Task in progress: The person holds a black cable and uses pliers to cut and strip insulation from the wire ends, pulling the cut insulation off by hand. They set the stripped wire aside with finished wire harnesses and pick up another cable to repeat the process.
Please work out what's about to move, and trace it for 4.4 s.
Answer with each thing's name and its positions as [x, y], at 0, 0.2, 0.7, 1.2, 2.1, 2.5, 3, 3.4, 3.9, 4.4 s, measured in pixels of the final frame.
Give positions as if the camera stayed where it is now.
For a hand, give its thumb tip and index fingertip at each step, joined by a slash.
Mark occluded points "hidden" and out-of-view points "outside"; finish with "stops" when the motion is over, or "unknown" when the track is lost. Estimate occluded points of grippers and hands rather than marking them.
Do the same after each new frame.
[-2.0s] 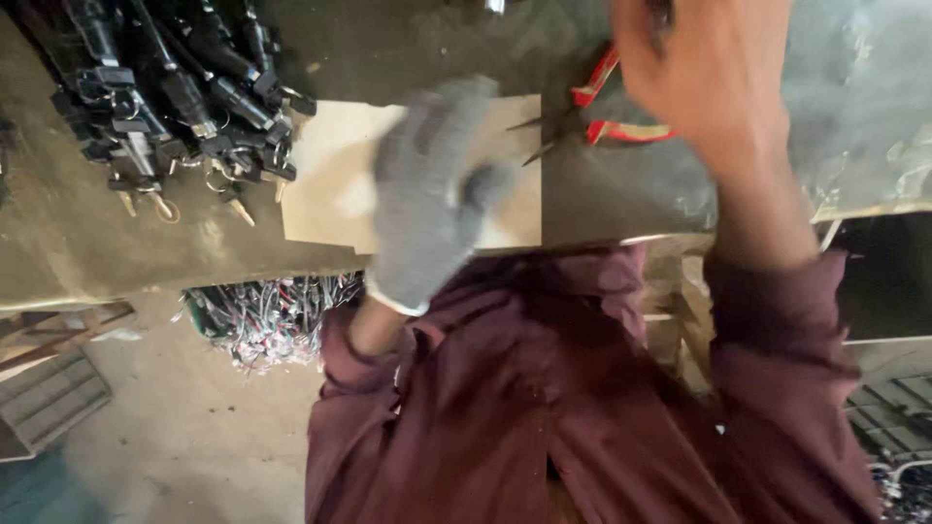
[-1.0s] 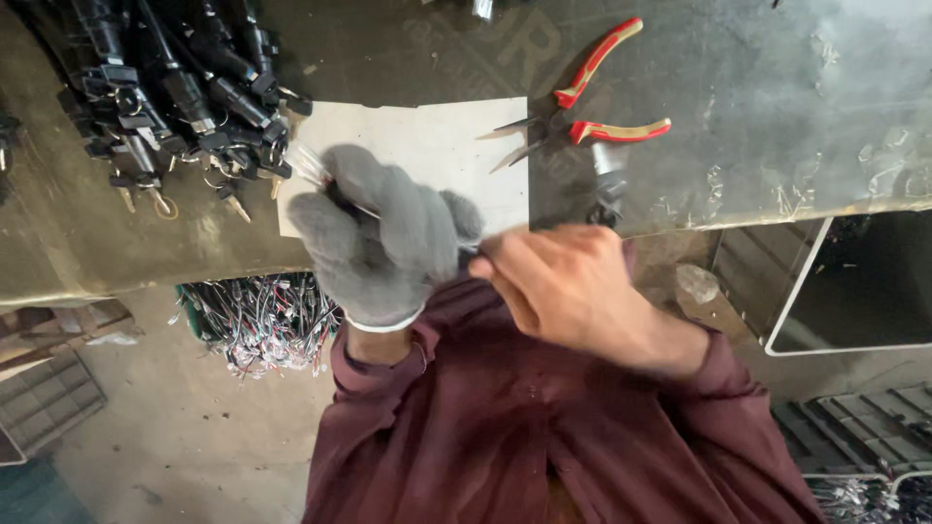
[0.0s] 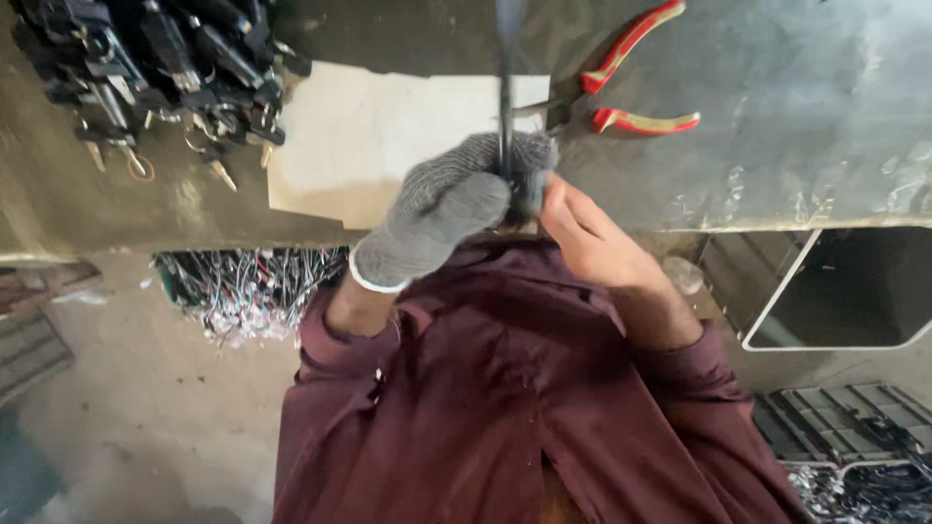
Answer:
red and yellow needle-nose pliers: [594, 102] [594, 102] [594, 102] [594, 102] [598, 103] [624, 182] [579, 196] [576, 193] [573, 205] [558, 197]
black cable with ignition switch: [505, 124] [415, 184] [421, 163] [452, 113] [493, 94] [657, 147] [646, 143] [582, 135] [614, 123] [654, 157]
left hand: [496, 205]/[520, 177] [515, 189]/[505, 151] [547, 218]/[535, 171] [551, 231]/[560, 172] [480, 164]/[490, 135] [534, 231]/[554, 186] [494, 216]/[514, 201] [541, 235]/[513, 156] [505, 206]/[519, 165] [547, 281]/[560, 197]
right hand: [564, 200]/[555, 155] [546, 196]/[542, 163] [550, 209]/[548, 167] [556, 202]/[545, 201] [575, 159]/[609, 51] [585, 190]/[603, 164] [530, 170]/[582, 169] [554, 183]/[578, 154] [574, 211]/[585, 188] [516, 195]/[559, 177]

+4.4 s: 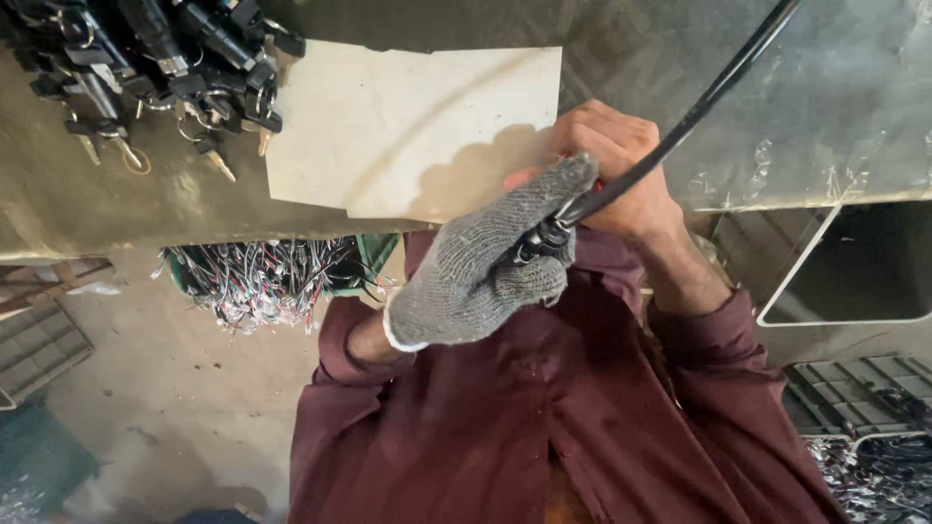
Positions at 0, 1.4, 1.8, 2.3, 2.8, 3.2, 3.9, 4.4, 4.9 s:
red and yellow needle-nose pliers: [571, 178] [615, 58] stops
black cable with ignition switch: hidden [737, 5] [671, 99] [470, 180] [736, 303] [514, 161] [392, 178] [418, 192] [419, 121]
left hand: [561, 268]/[574, 179] [584, 163]/[567, 83] [530, 200]/[561, 168] [435, 200]/[454, 154] [691, 341]/[690, 343] [586, 183]/[576, 151] [561, 196]/[543, 156] [565, 197]/[536, 149] [549, 169]/[525, 135]
right hand: [526, 177]/[571, 157] [662, 13]/outside [606, 160]/[561, 166] [504, 198]/[545, 198] outside/[886, 328] [823, 60]/outside [570, 181]/[572, 140] [564, 185]/[565, 140] [563, 166]/[551, 171]

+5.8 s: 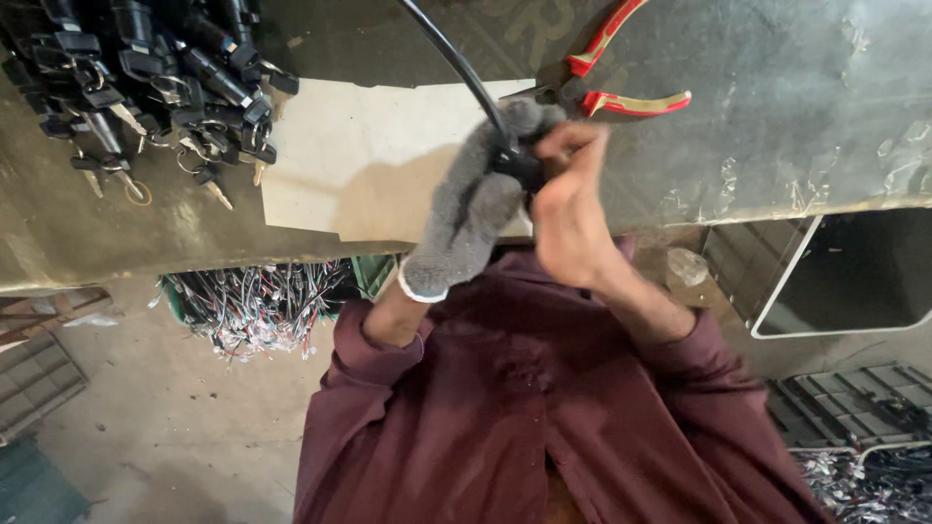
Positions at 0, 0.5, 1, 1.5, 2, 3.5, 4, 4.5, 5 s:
red and yellow needle-nose pliers: [584, 87] [660, 108] [568, 193] [564, 199] [559, 212] [582, 101] stops
black cable with ignition switch: [469, 76] [575, 108] [604, 128] [614, 132] [618, 128] hidden hidden hidden hidden
black cable with ignition switch: hidden hidden hidden hidden hidden hidden [631, 199] [527, 261] [614, 211]
bunch of black ignition switches with keys: [143, 76] [143, 76] [143, 76] [143, 76] [143, 76] [47, 100] [31, 128] stops
left hand: [505, 189]/[513, 133] [510, 207]/[533, 177] [503, 276]/[513, 200] [531, 242]/[490, 167] [493, 205]/[489, 158] [143, 35]/[110, 23] [591, 269]/[597, 225] [499, 195]/[534, 175] [600, 282]/[593, 227]
right hand: [536, 192]/[544, 133] [667, 120]/[645, 110] [528, 183]/[583, 169] [530, 197]/[558, 172] [531, 219]/[558, 182] outside [850, 116]/[776, 118] [529, 278]/[511, 253] [606, 257]/[630, 213]

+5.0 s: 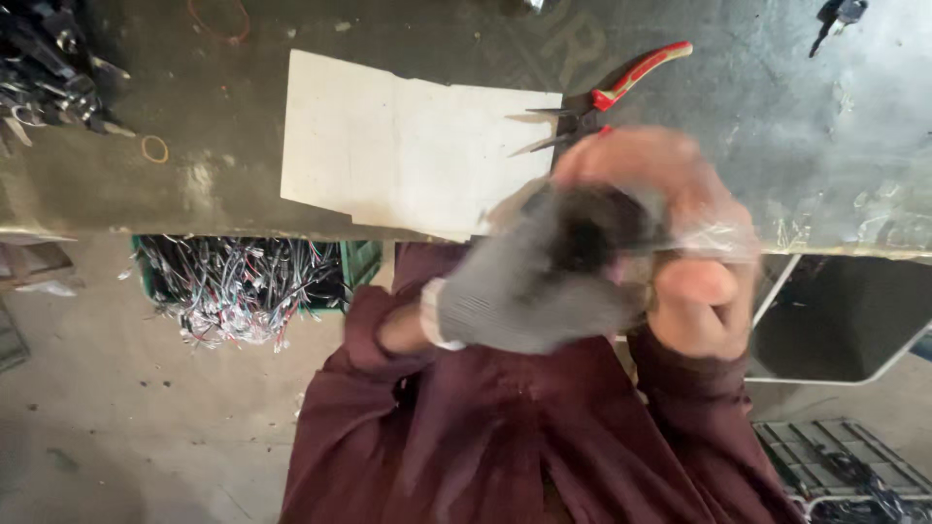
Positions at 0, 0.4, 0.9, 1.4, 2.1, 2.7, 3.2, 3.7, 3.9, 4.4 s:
red and yellow needle-nose pliers: [597, 116] [597, 116] [597, 116] [597, 116] [597, 116] [597, 116] [597, 116] [621, 139] [664, 196] [572, 205]
black cable with ignition switch: [619, 226] [695, 256] [426, 190] [401, 227] [422, 154] [434, 149] [520, 101] [581, 129] [615, 140] [628, 156]
left hand: [595, 294]/[594, 242] [577, 293]/[597, 265] [530, 208]/[524, 174] [546, 234]/[531, 205] [548, 232]/[540, 184] [554, 248]/[564, 199] [551, 214]/[559, 167] [515, 203]/[524, 179] [539, 229]/[559, 191] [528, 276]/[536, 210]
right hand: [612, 263]/[636, 227] outside [569, 215]/[557, 181] [549, 228]/[556, 184] [557, 223]/[552, 184] [539, 229]/[530, 207] [574, 203]/[561, 174] [596, 166]/[640, 129] [598, 193]/[603, 162] [525, 201]/[583, 189]

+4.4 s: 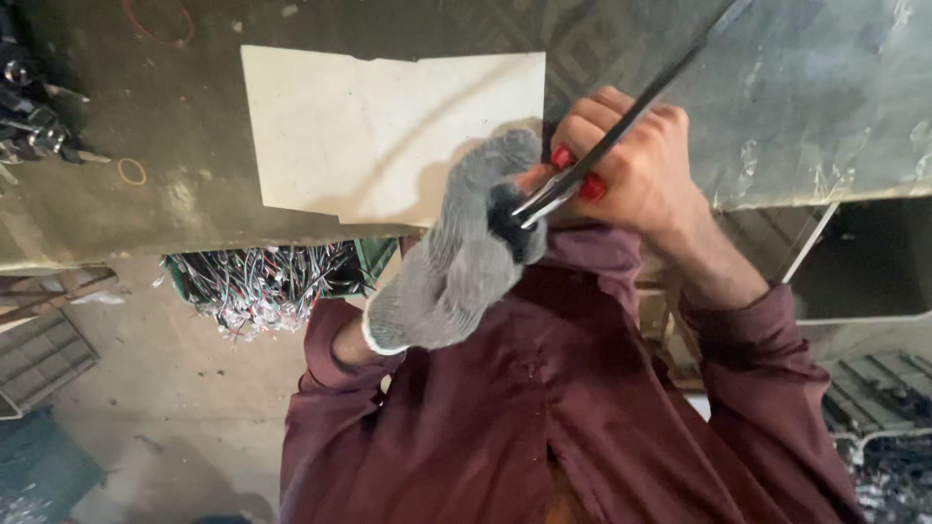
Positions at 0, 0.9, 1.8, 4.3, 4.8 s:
red and yellow needle-nose pliers: [574, 175] [578, 201] [564, 187] [608, 99] [608, 99]
black cable with ignition switch: [629, 116] [648, 113] [611, 98] [94, 25] [94, 25]
left hand: [528, 263]/[532, 189] [518, 206]/[517, 162] [531, 207]/[503, 118] unknown
right hand: [525, 172]/[587, 152] [566, 208]/[585, 181] [532, 190]/[550, 150] [673, 30]/outside outside

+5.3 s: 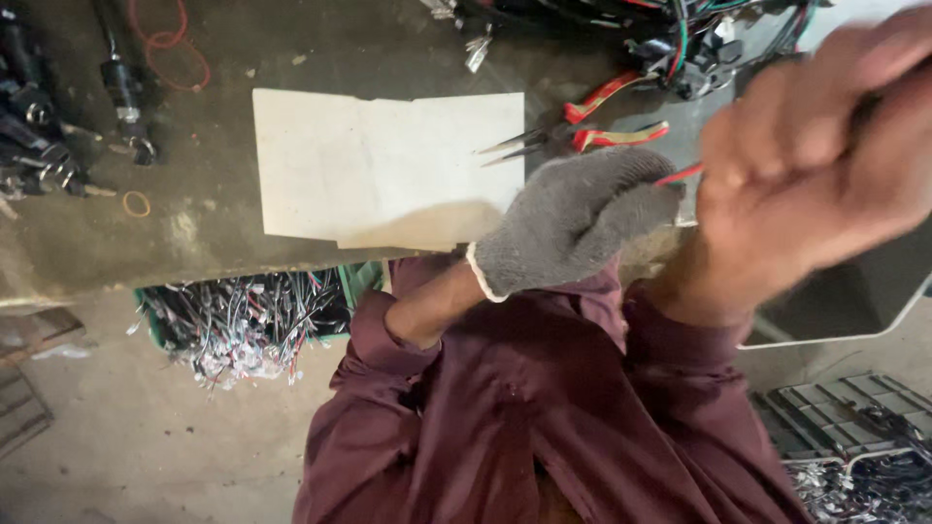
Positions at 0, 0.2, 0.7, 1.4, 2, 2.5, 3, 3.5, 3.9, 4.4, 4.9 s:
red and yellow needle-nose pliers: [574, 130] [574, 130] [574, 130] [574, 130] [574, 130] [574, 130] [574, 130] [574, 130] [574, 130] [657, 142] [553, 203]
black cable with ignition switch: [815, 138] [766, 149] [477, 226] [677, 299] [425, 200] [400, 185] [430, 136] [383, 308] [463, 103] [546, 125] [584, 138]
left hand: [646, 215]/[654, 155] [580, 203]/[582, 170] [497, 224]/[490, 166] [650, 349]/[644, 291] [522, 210]/[504, 172] [542, 233]/[507, 145] [533, 232]/[509, 165] [526, 290]/[536, 252] [506, 208]/[513, 172] [512, 222]/[524, 204] [513, 205]/[528, 173]
right hand: outside/[853, 102] [801, 148]/[718, 159] [499, 229]/[507, 201] [881, 379]/[806, 319] [546, 217]/[540, 185] [542, 220]/[545, 182] [544, 216]/[523, 218] [536, 278]/[487, 249] [530, 206]/[553, 151] [575, 197]/[596, 170] [507, 202]/[554, 184]

